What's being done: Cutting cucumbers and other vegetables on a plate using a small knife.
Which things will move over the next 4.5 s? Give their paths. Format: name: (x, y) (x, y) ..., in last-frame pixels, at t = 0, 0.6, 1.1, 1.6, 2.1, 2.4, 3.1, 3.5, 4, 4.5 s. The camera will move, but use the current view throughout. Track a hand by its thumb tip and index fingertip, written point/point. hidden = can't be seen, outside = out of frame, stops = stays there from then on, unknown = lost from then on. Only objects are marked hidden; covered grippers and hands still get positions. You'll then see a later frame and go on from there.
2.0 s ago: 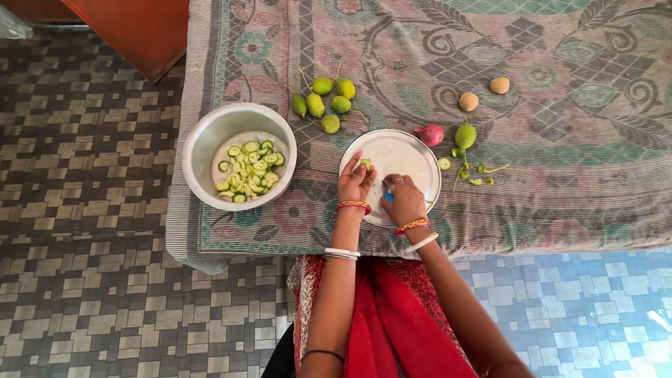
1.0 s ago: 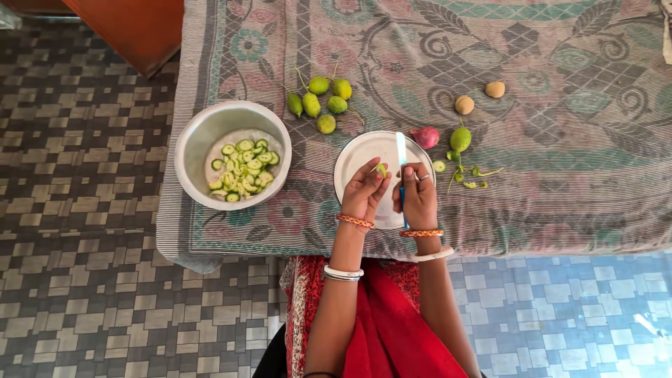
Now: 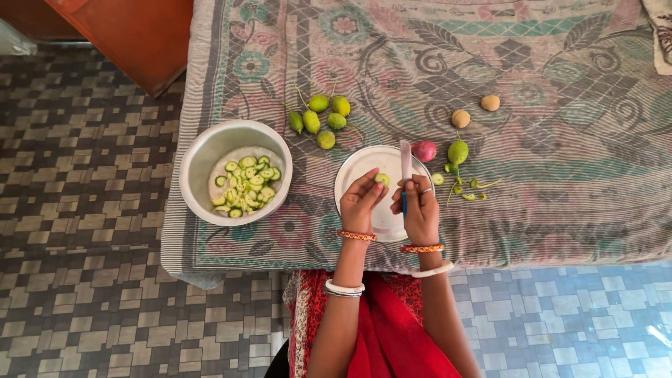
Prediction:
small cut piece of green gourd: (382, 180) (395, 182) (399, 182) (398, 181) (397, 181) (395, 180) (394, 179) (393, 182) (389, 183) (377, 176)
left hand: (378, 186)/(375, 171) (387, 186)/(389, 170) (390, 188)/(394, 177) (389, 186)/(394, 176) (386, 184)/(387, 172) (389, 184)/(389, 171) (391, 186)/(393, 171) (383, 181)/(389, 171) (385, 184)/(383, 169) (378, 176)/(376, 168)
right hand: (411, 183)/(402, 184) (398, 187)/(408, 190) (401, 184)/(413, 192) (400, 182)/(411, 189) (399, 182)/(408, 191) (398, 182)/(405, 189) (403, 183)/(404, 179) (393, 188)/(404, 189) (406, 183)/(408, 190) (406, 185)/(405, 174)

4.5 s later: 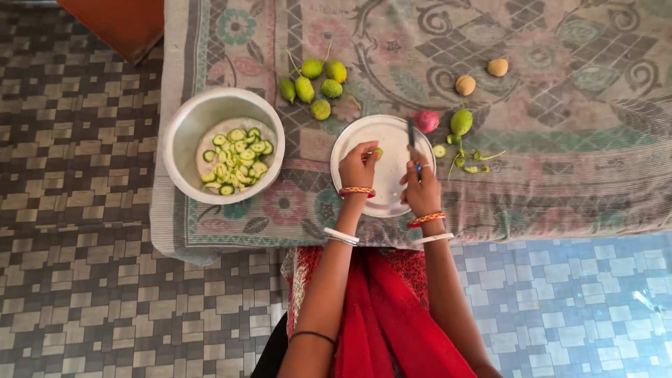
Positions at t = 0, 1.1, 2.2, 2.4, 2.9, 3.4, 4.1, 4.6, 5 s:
small knife with blue handle: (414, 153) (389, 160) (389, 164) (388, 162) (398, 178) (393, 166) (393, 174) (389, 164) (385, 163)
right hand: (409, 163)/(407, 151) (390, 171)/(400, 168) (392, 178)/(400, 172) (391, 176)/(400, 170) (404, 198)/(411, 184) (395, 178)/(402, 170) (399, 189)/(404, 178) (391, 175)/(399, 171) (391, 179)/(394, 169)

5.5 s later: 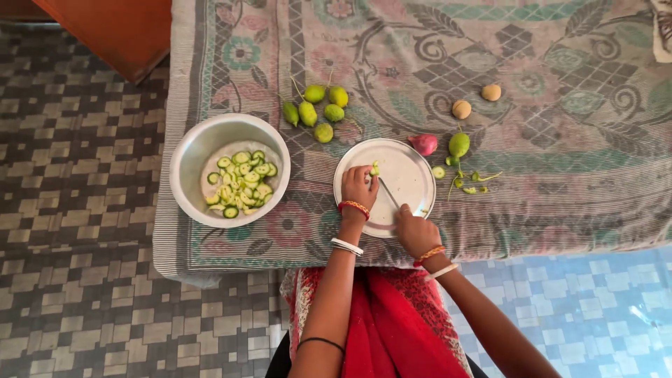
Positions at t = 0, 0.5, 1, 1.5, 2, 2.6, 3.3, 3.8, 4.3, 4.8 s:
small knife with blue handle: (395, 202) (385, 185) (392, 193) (385, 189) (386, 187) (392, 206) hidden hidden hidden (391, 207)
small cut piece of green gourd: (374, 171) (373, 170) (373, 170) (373, 168) (371, 167) (373, 168) (377, 168) (373, 169) (371, 172) (260, 158)
left hand: (376, 177)/(371, 168) (375, 178)/(369, 165) (375, 177)/(367, 167) (375, 177)/(368, 167) (372, 176)/(365, 165) (370, 177)/(361, 168) (374, 181)/(367, 157) (369, 171)/(369, 170) (365, 174)/(366, 170) (262, 171)/(256, 158)
right hand: (398, 216)/(405, 211) (390, 199)/(394, 193) (394, 206)/(401, 203) (388, 203)/(394, 196) (388, 199)/(394, 198) (399, 225)/(403, 215) (376, 175)/(378, 158) (375, 172)/(377, 169) (370, 178)/(371, 171) (265, 164)/(259, 154)

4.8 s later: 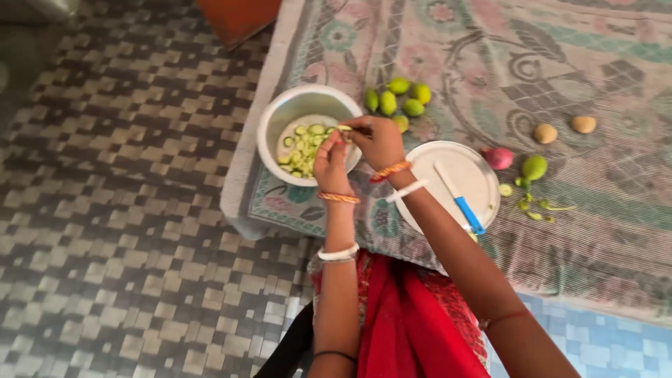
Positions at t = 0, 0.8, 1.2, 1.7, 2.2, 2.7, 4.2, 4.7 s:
small knife with blue handle: (459, 197) (459, 197) (458, 198) (469, 195) (509, 201) (510, 200) (496, 198) (486, 195)
round green gourd: (400, 124) (400, 124) (390, 126) (413, 140) (461, 196) (457, 206) (455, 195) (448, 196)
left hand: (338, 143)/(334, 132) (386, 159)/(383, 151) (413, 144)/(405, 123) (423, 147)/(414, 129) (457, 192)/(469, 183) (452, 203)/(466, 191) (448, 192)/(455, 179) (439, 194)/(448, 189)
right hand: (348, 134)/(345, 124) (405, 169)/(406, 161) (449, 212)/(449, 200) (463, 201)/(462, 194) (493, 208)/(480, 213) (458, 209)/(484, 217) (457, 202)/(472, 215) (451, 200)/(468, 213)

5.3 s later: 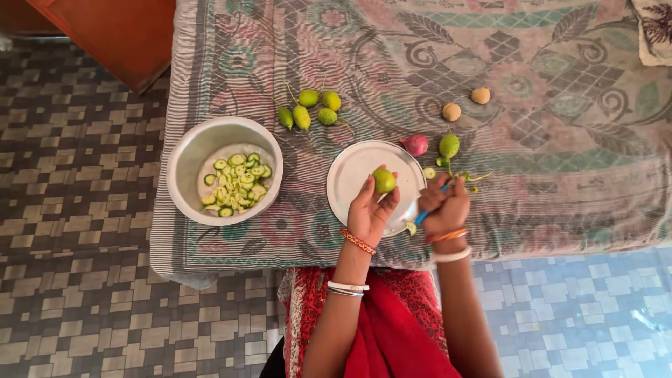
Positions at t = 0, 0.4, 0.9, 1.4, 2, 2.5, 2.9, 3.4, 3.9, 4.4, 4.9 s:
small knife with blue handle: (439, 195) (475, 191) (404, 184) (394, 193) (399, 183) (411, 181) (390, 190) (385, 190) (382, 187) (380, 186) (395, 204)
round green gourd: (383, 181) (378, 186) (375, 193) (379, 195) (375, 183) (373, 184) (372, 179) (372, 176) (372, 178) stops
left hand: (369, 180)/(383, 169) (364, 181)/(383, 175) (359, 184)/(375, 172) (366, 194)/(373, 176) (385, 184)/(376, 168) (380, 190)/(371, 169) (383, 186)/(372, 168) (378, 185)/(369, 168) stops
right hand: (460, 175)/(443, 183) (495, 177)/(473, 177) (409, 187)/(399, 198) (374, 203)/(400, 211) (399, 190)/(395, 184) (412, 185)/(406, 176) (388, 197)/(394, 199) (385, 202)/(393, 205) (384, 201)/(391, 201) (383, 200)/(389, 197) (396, 218)/(404, 214)

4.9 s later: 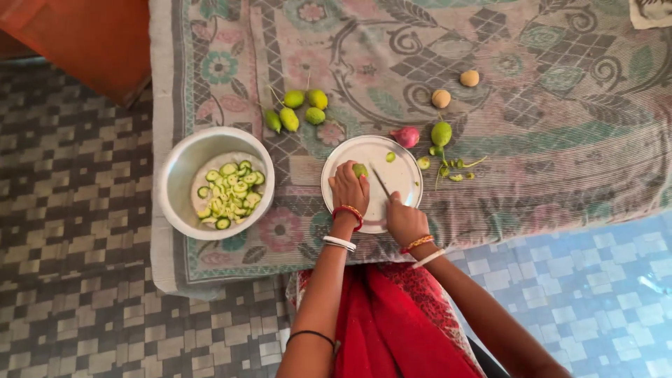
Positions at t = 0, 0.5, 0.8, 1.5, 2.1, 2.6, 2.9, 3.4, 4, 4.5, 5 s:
small knife with blue handle: (385, 190) (370, 176) (368, 172) (374, 180) (372, 179) (369, 179) (371, 190) (372, 183) (366, 173) (366, 175) (375, 178)
right hand: (387, 205)/(395, 199) (372, 189)/(380, 190) (368, 187)/(378, 188) (377, 193)/(385, 193) (373, 193)/(381, 193) (372, 191)/(380, 187) (377, 204)/(381, 195) (373, 195)/(382, 194) (370, 191)/(376, 187) (372, 193)/(377, 186) (375, 192)/(384, 192)

